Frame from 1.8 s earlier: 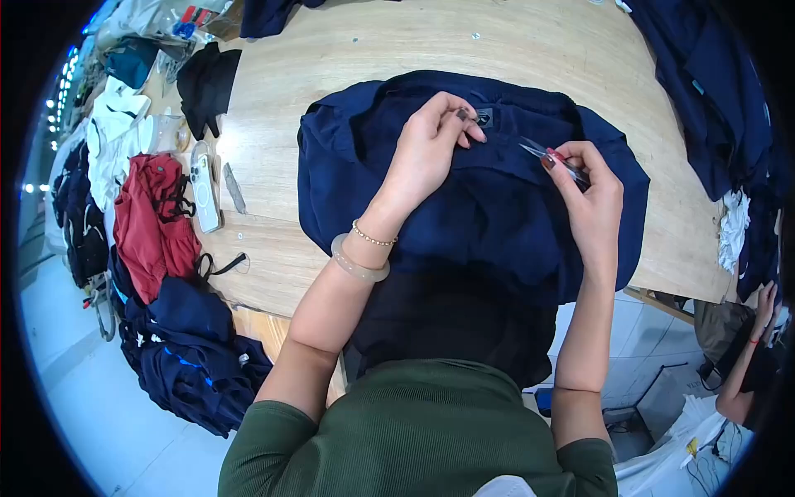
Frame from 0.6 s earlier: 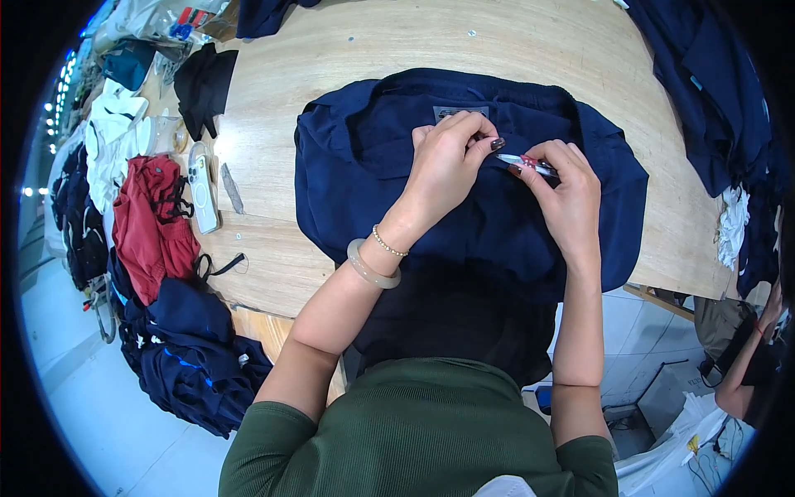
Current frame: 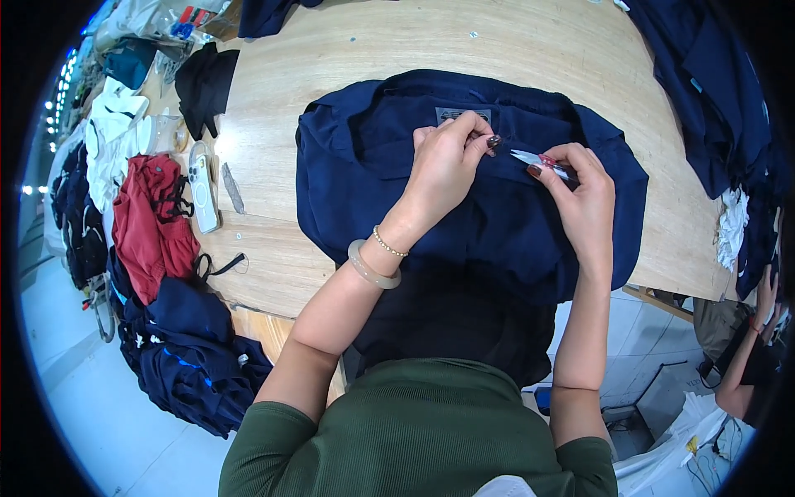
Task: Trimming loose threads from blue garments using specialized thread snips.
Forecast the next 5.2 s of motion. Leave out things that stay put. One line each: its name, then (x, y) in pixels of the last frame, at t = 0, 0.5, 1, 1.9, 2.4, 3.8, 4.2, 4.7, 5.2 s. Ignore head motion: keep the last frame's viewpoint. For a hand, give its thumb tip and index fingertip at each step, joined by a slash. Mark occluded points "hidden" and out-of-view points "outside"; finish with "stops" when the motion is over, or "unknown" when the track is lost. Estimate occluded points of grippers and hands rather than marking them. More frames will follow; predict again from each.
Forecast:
red-handled thread snips: (545, 163) (553, 163) (541, 176) (567, 144) (563, 173) (549, 154) (551, 152) (591, 186) (571, 179)
left hand: (486, 137)/(482, 136) (495, 157)/(490, 144) (493, 150)/(486, 149) (458, 163)/(470, 166) (478, 154)/(491, 155) (488, 152)/(509, 157) stops
right hand: (537, 168)/(551, 162) (542, 169)/(555, 159) (532, 182)/(547, 174) (560, 152)/(562, 147) (533, 169)/(533, 152) (536, 160)/(546, 140) (539, 156)/(550, 146) (575, 189)/(592, 180) (560, 189)/(578, 175)

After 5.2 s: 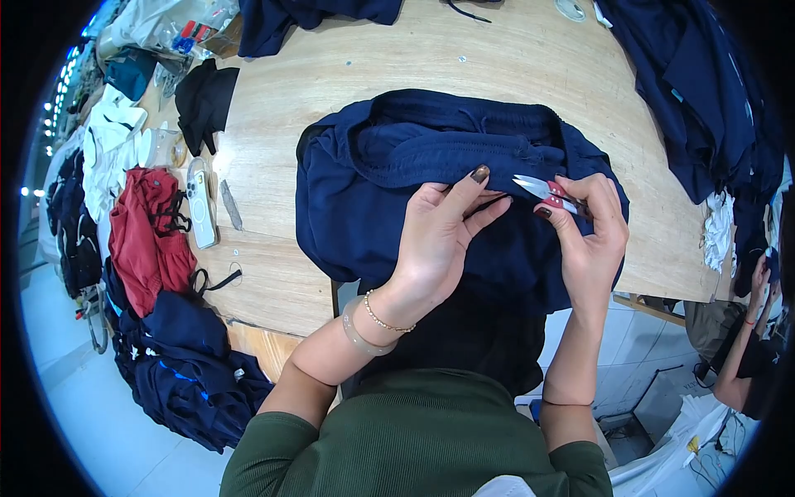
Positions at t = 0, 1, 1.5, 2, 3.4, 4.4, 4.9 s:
red-handled thread snips: (553, 194) (594, 167) (545, 167) (569, 193) (557, 194) stops
right hand: (542, 203)/(558, 189) (557, 169)/(566, 158) (526, 180)/(533, 169) (556, 199)/(580, 199) (546, 202)/(572, 198) stops

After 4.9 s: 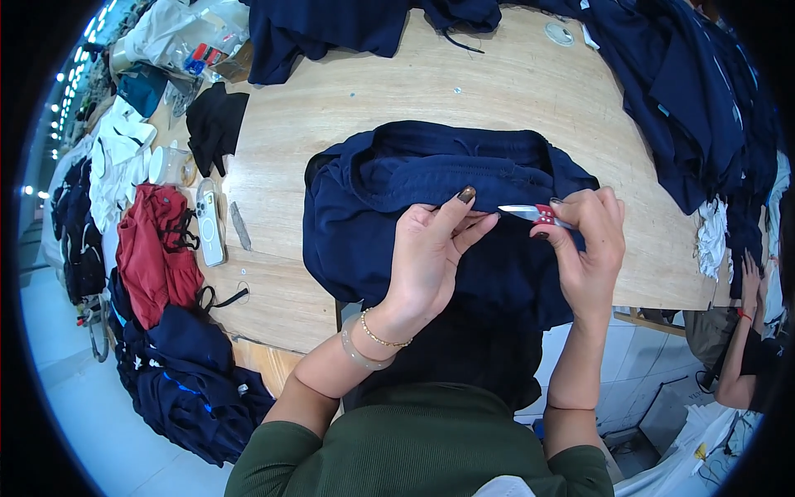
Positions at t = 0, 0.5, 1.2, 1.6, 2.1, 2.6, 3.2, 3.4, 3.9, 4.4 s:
red-handled thread snips: (542, 215) (535, 212) (591, 199) (540, 155) (553, 204) (549, 187) (545, 192) (533, 187) (535, 202) (525, 213)
left hand: (459, 195)/(479, 198) (460, 196)/(480, 199) (456, 194)/(477, 203) (448, 194)/(463, 199) (484, 205)/(485, 158) (471, 219)/(475, 175) (459, 181)/(462, 176) (453, 195)/(450, 211) (469, 174)/(478, 161) (465, 193)/(473, 179)
right hand: (532, 226)/(558, 217) (527, 225)/(552, 216) (574, 201)/(584, 183) (523, 153)/(524, 154) (524, 210)/(522, 208) (537, 196)/(537, 198) (551, 187)/(540, 192) (537, 188)/(532, 196) (528, 204)/(539, 208) (517, 218)/(528, 217)

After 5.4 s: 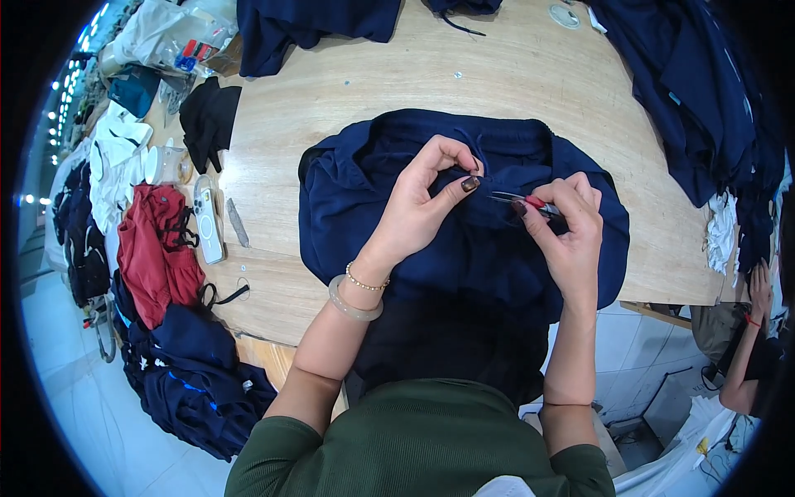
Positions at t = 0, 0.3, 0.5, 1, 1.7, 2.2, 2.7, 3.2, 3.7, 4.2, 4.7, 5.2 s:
red-handled thread snips: (530, 203) (532, 198) (533, 190) (624, 168) (594, 179) (559, 182) (534, 173) (531, 170) (532, 169) (542, 172) (540, 171) (525, 161)
left hand: (477, 184)/(471, 167) (481, 188)/(473, 169) (479, 187)/(470, 170) (465, 177)/(466, 164) (492, 189)/(501, 179) (484, 154)/(486, 150) (492, 152)/(492, 144) (494, 148)/(494, 140) (494, 149)/(494, 141) (493, 147)/(496, 143) (495, 141)/(497, 137) (495, 138)/(498, 134)
right hand: (519, 209)/(533, 207) (517, 205)/(530, 205) (513, 202)/(526, 201) (625, 174)/(622, 162) (590, 187)/(587, 170) (551, 190)/(560, 171) (531, 184)/(538, 165) (527, 180)/(537, 162) (527, 177)/(538, 163) (535, 181)/(546, 164) (535, 180)/(545, 163) (520, 170)/(529, 154)

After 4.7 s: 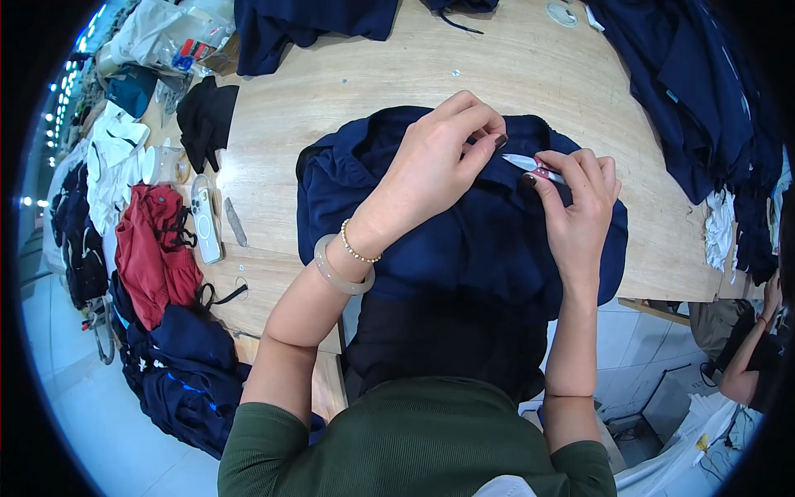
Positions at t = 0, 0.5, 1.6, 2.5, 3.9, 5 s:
red-handled thread snips: (538, 168) (523, 158) (544, 165) (526, 157) (559, 193) (603, 241)
left hand: (492, 138)/(495, 134) (493, 135)/(495, 131) (484, 126)/(482, 125) (491, 126)/(485, 128) (468, 186)/(474, 181) (463, 200)/(469, 195)
right hand: (532, 177)/(543, 160) (518, 167)/(527, 151) (534, 174)/(547, 158) (517, 163)/(529, 150) (516, 192)/(529, 174) (562, 202)/(568, 196)

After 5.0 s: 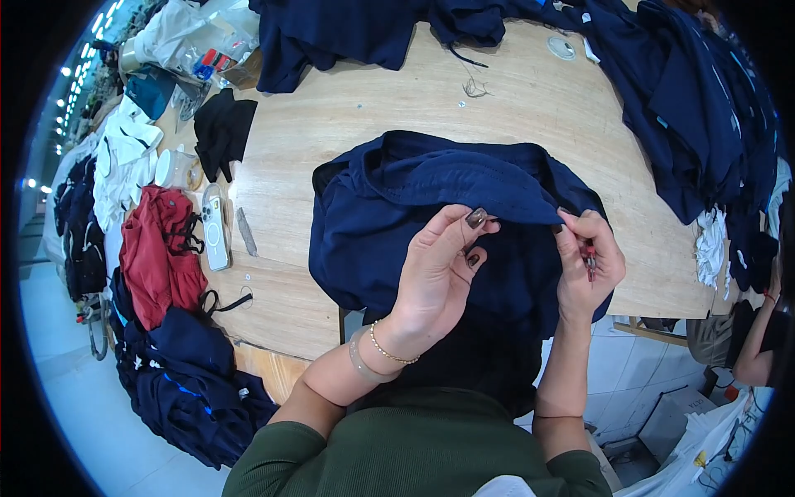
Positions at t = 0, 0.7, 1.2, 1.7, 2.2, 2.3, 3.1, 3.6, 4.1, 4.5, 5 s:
navy blue pants: (462, 226) (477, 228) (477, 228) (477, 228) (477, 228) (473, 227) (467, 226) (464, 251) (482, 234) (460, 247) (449, 237)
red-handled thread snips: (588, 253) (621, 211) stops
white fabric strip: hidden hidden (700, 250) (750, 229) (713, 204) (691, 214) (551, 193) (583, 204) (593, 181) (549, 245) (466, 240)
left hand: (465, 219)/(471, 215) (416, 257)/(441, 246) (429, 245)/(436, 253) (442, 248)/(449, 255) (470, 211)/(476, 197) (459, 205)/(465, 185) (494, 215)/(502, 161) (536, 258)/(563, 133) (524, 206)/(535, 186) (540, 215)/(508, 119) (499, 191)/(494, 163)
right hand: (553, 223)/(558, 217) (614, 217)/(620, 212) (693, 252)/(695, 250) (764, 224)/(763, 223) (730, 208)/(731, 210) (702, 214)/(704, 213) (517, 238)/(536, 201) (557, 203)/(559, 174) (613, 203)/(602, 148) (533, 187)/(531, 185) (481, 318)/(502, 317)

